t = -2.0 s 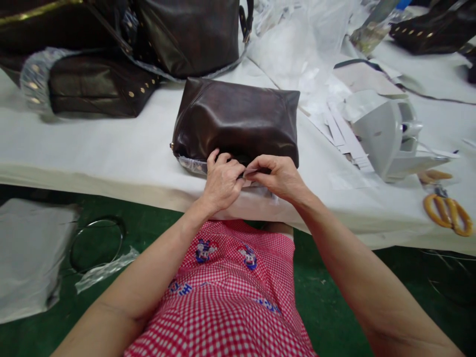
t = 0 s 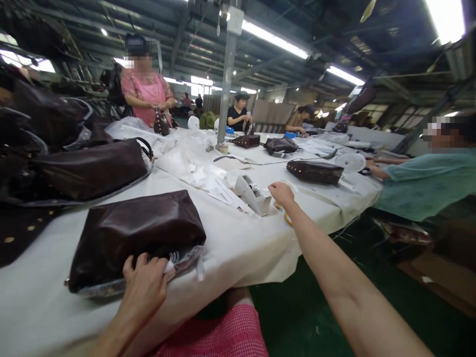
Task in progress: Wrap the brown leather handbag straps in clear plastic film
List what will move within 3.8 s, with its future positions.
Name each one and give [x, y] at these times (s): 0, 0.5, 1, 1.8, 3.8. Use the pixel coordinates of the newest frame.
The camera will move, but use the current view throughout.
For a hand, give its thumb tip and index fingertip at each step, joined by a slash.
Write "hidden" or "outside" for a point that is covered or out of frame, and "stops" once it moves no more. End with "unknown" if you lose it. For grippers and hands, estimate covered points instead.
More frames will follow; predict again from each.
brown leather handbag: [138, 236] [134, 238] [144, 236] [155, 228] [169, 231]
small white paper wrap: [169, 268] [169, 268] [176, 259] [183, 252] [192, 268]
left hand: [167, 269]/[168, 271] [165, 268]/[168, 270] [179, 257]/[178, 261] [183, 256]/[181, 262] [191, 264]/[189, 274]

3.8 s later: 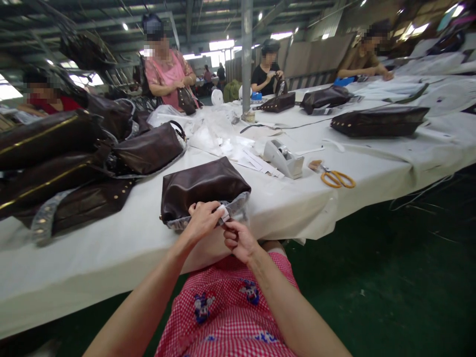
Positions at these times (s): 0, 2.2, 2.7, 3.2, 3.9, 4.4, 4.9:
brown leather handbag: [204, 189] [321, 121] [317, 132] stops
brown leather handbag: [149, 149] [149, 149] [149, 149] [149, 149] [149, 149] [149, 152] [171, 163]
left hand: [223, 210]/[223, 218] [239, 167]/[240, 163] unknown
right hand: [224, 223]/[228, 224] [364, 124]/[360, 136] [287, 198]/[281, 195] [230, 211]/[228, 200] unknown

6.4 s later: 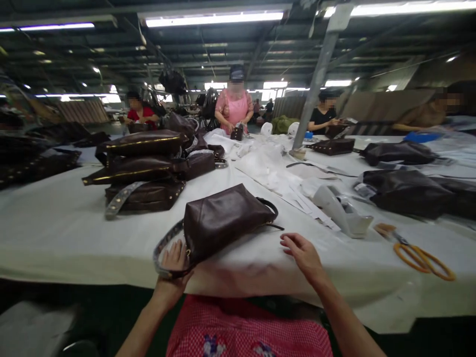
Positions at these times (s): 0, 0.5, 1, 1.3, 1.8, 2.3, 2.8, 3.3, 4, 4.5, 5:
brown leather handbag: [225, 220] [225, 220] [220, 228] [215, 218] [232, 228] [221, 231] [221, 230] [219, 229] [225, 229] [230, 236] [227, 229]
left hand: [183, 269]/[185, 248] [159, 269]/[161, 278] [185, 211]/[186, 214] [177, 185]/[178, 186] [216, 224]/[225, 220] [263, 236]/[261, 227] [269, 250]/[281, 243] [272, 239]/[277, 241] [271, 246]/[282, 233] [223, 196]/[226, 197] [214, 261]/[220, 241]
right hand: [280, 236]/[278, 237] [269, 207]/[270, 205] [251, 194]/[253, 196] [257, 179]/[258, 176] [277, 223]/[269, 225] [276, 239]/[269, 239] [284, 243]/[281, 242] [276, 243]/[275, 234] [280, 254]/[276, 254] [300, 265]/[293, 263] [327, 274]/[346, 267]

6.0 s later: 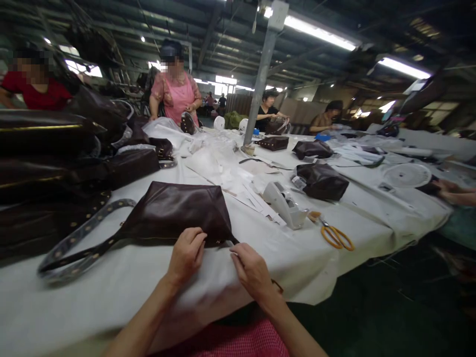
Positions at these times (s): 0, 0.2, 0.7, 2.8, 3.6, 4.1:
left hand: [202, 242]/[208, 236] [209, 251]/[214, 247] [224, 238]/[218, 237] [223, 241]/[227, 248] unknown
right hand: [234, 254]/[228, 254] [217, 249]/[218, 241] [224, 247]/[220, 239] [310, 215]/[308, 217] [224, 180]/[221, 180] [233, 171]/[231, 173]

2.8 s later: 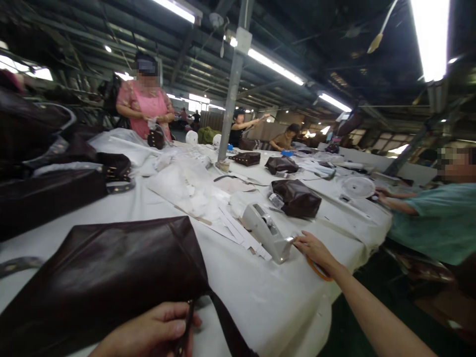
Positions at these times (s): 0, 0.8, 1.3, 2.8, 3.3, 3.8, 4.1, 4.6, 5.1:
brown leather handbag: [112, 283] hidden hidden [125, 273] stops
small clear plastic film piece: hidden hidden [204, 200] outside outside outside outside outside outside
right hand: [294, 242]/[292, 244] [196, 205]/[193, 206] [206, 196]/[204, 198] outside outside outside outside outside [260, 280]/[259, 266]

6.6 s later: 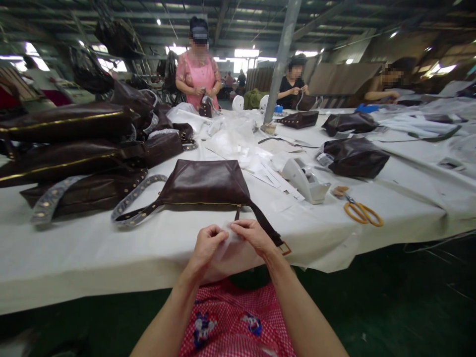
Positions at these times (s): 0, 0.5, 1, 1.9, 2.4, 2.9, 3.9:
small clear plastic film piece: [226, 241] [227, 237] [233, 236] [225, 234] [223, 236] [222, 239] [233, 258]
left hand: [227, 234]/[221, 241] [228, 229]/[230, 236] [231, 230]/[227, 236] [230, 226]/[219, 235] [229, 228]/[219, 234] [227, 231]/[223, 234] [233, 253]/[234, 253]
right hand: [231, 225]/[229, 229] [233, 224]/[233, 229] [244, 223]/[239, 221] [335, 190]/[338, 188] unknown

